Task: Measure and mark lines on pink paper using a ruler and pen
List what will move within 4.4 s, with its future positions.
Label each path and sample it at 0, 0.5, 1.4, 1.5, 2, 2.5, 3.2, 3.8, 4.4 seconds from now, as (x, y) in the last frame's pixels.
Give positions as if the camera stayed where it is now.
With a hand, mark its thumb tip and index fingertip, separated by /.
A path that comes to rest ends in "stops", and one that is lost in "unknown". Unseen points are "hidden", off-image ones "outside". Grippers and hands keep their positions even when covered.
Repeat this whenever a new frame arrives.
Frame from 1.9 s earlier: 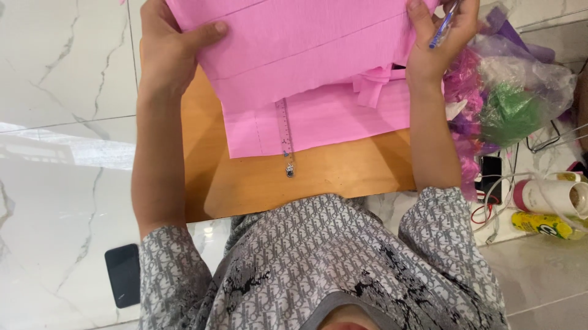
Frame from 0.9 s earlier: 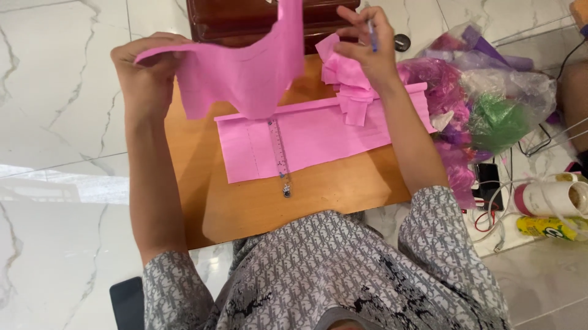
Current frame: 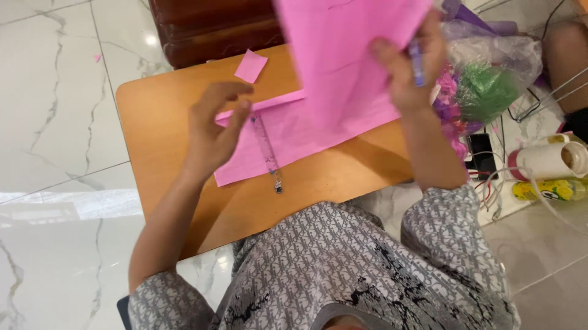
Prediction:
pink paper sheet with ruled lines: (349, 55) (446, 61) (252, 65) (250, 72) (251, 76) (251, 76) (251, 76) (251, 76) (239, 78)
long pink paper strip: (308, 136) (307, 121) (303, 137) (304, 136) (307, 129) (304, 133) (303, 134) (304, 153) (298, 158)
clear plastic ruler: (266, 152) (269, 154) (265, 168) (265, 167) (266, 166) (254, 156) (247, 164) (248, 188) (245, 193)
blue and clear pen: (416, 60) (474, 69) (270, 64) (268, 72) (287, 135) (298, 120) (290, 119) (273, 116) (269, 108)
left hand: (248, 105)/(250, 95) (269, 147)/(266, 130) (268, 155)/(265, 134) (267, 153)/(265, 131) (268, 156)/(257, 123) (260, 146)/(248, 127) (254, 155)/(250, 125) (255, 168)/(249, 146) (254, 157)/(247, 144)
right hand: (371, 43)/(392, 21) (464, 63)/(467, 62) (275, 59)/(261, 63) (268, 81)/(257, 73) (272, 143)/(267, 136) (285, 117)/(272, 118) (278, 127)/(273, 113) (269, 128)/(255, 110) (258, 112)/(249, 105)

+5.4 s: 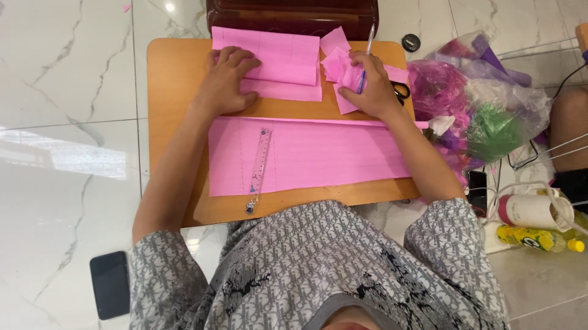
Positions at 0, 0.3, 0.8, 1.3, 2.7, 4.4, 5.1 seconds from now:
pink paper sheet with ruled lines: (268, 64) (257, 67) (253, 66) (270, 78) stops
blue and clear pen: (366, 60) (364, 44) (302, 42) (354, 62) (357, 45) hidden (363, 51)
pile of pink paper squares: (342, 68) (338, 61) (276, 72) (278, 75) (287, 70) hidden hidden
small bunch of pink paper squares: hidden hidden hidden hidden hidden (338, 83) (335, 71)
left hand: (254, 98)/(259, 65) (240, 91)/(244, 65) (248, 82)/(247, 63) (273, 87)/(248, 34) (273, 80)/(271, 70) unknown
right hand: (342, 90)/(352, 64) (334, 76)/(348, 48) (285, 91)/(289, 42) (337, 119)/(345, 45) (329, 68)/(336, 67) unknown

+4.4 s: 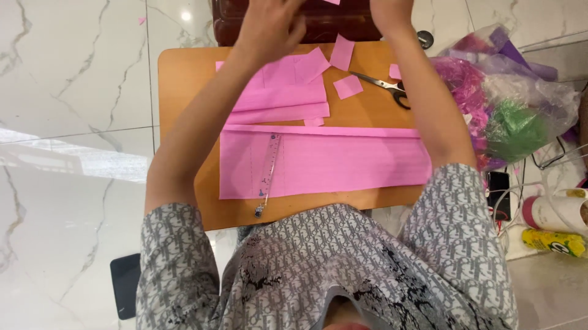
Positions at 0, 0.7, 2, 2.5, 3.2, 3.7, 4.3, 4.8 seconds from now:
blue and clear pen: hidden (371, 53) (364, 56) (361, 58) (361, 56) (360, 59) (355, 68) (351, 65)
small bunch of pink paper squares: (347, 86) (344, 74) (341, 84) (344, 83) (346, 81) (342, 83) stops
small pink paper rectangle: (313, 121) (313, 121) (313, 121) (313, 121) (313, 121) (313, 121) (313, 121) (302, 97)

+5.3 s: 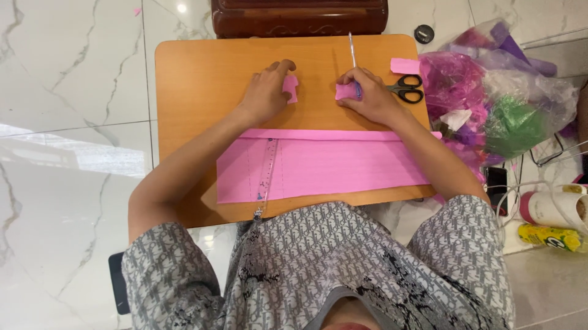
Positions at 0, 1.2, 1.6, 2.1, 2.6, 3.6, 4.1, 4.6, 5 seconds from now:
long pink paper strip: (326, 163) (326, 163) (326, 163) (326, 163) (326, 163) (326, 163) (326, 163) (329, 163) (326, 135)
blue and clear pen: (355, 65) (336, 50) (331, 42) (385, 49) (414, 28) (330, 65) (341, 81) (352, 96) (361, 108)
small bunch of pink paper squares: (345, 91) (325, 91) (309, 87) (305, 91) (311, 89) (308, 87) (315, 36) outside outside
small pink paper rectangle: (405, 66) (405, 66) (405, 66) (398, 64) (391, 62) (306, 73) hidden hidden hidden
left hand: (286, 96)/(292, 70) (303, 83)/(297, 73) (296, 74)/(300, 71) (305, 82)/(300, 77) (309, 88)/(302, 75) (305, 75)/(309, 73) (322, 97)/(318, 76) (330, 147)/(327, 136) (309, 149)/(315, 128)
right hand: (338, 103)/(345, 85) (324, 88)/(336, 66) (302, 73)/(322, 57) (361, 58)/(373, 47) (394, 60)/(400, 49) (304, 83)/(320, 69) unknown

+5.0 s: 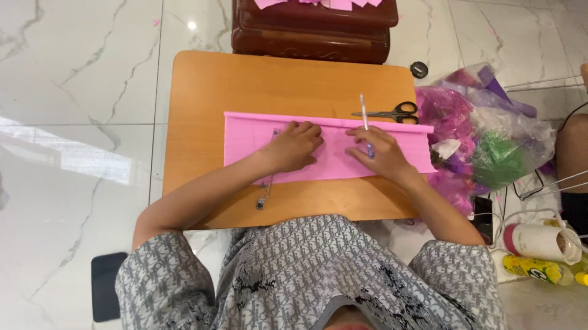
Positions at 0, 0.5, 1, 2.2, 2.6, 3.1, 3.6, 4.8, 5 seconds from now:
long pink paper strip: (329, 148) (328, 128) (331, 122) (335, 126) stops
clear plastic ruler: (268, 171) (268, 143) (282, 136) (327, 111) stops
blue and clear pen: (366, 126) (340, 100) (304, 80) (320, 97) (322, 102) (324, 101) (333, 95) stops
left hand: (312, 160)/(319, 141) (274, 119)/(281, 106) (283, 115)/(282, 103) (293, 118)/(286, 104) (289, 111)/(285, 105) stops
right hand: (345, 147)/(354, 140) (321, 126)/(334, 122) (293, 107)/(295, 98) (312, 114)/(310, 108) (314, 114)/(310, 108) (316, 114)/(311, 107) (315, 115)/(320, 107) stops

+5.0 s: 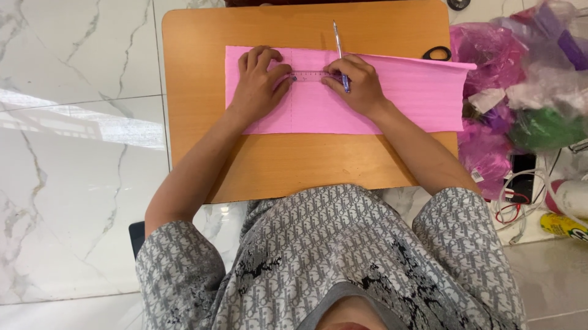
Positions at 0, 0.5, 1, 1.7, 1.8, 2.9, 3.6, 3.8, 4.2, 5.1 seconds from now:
clear plastic ruler: (333, 76) (333, 75) (330, 76) (331, 77) (332, 77) (329, 77) (329, 78) (329, 78) (324, 96) (316, 93)
blue and clear pen: (342, 58) (341, 57) (339, 58) (363, 60) (360, 56) (357, 64) (355, 65) stops
left hand: (291, 76)/(288, 71) (293, 77)/(287, 70) (315, 100)/(311, 80) (320, 108)/(315, 79) (320, 107)/(315, 79) (321, 108)/(315, 79) (320, 108)/(315, 79) (321, 107)/(315, 79) (320, 103)/(312, 81) (318, 101)/(320, 70)
right hand: (323, 78)/(329, 72) (321, 79)/(327, 71) (321, 78)/(329, 75) (365, 52)/(351, 58) (352, 46)/(346, 54) (332, 64)/(338, 65) (330, 65)/(336, 66) stops

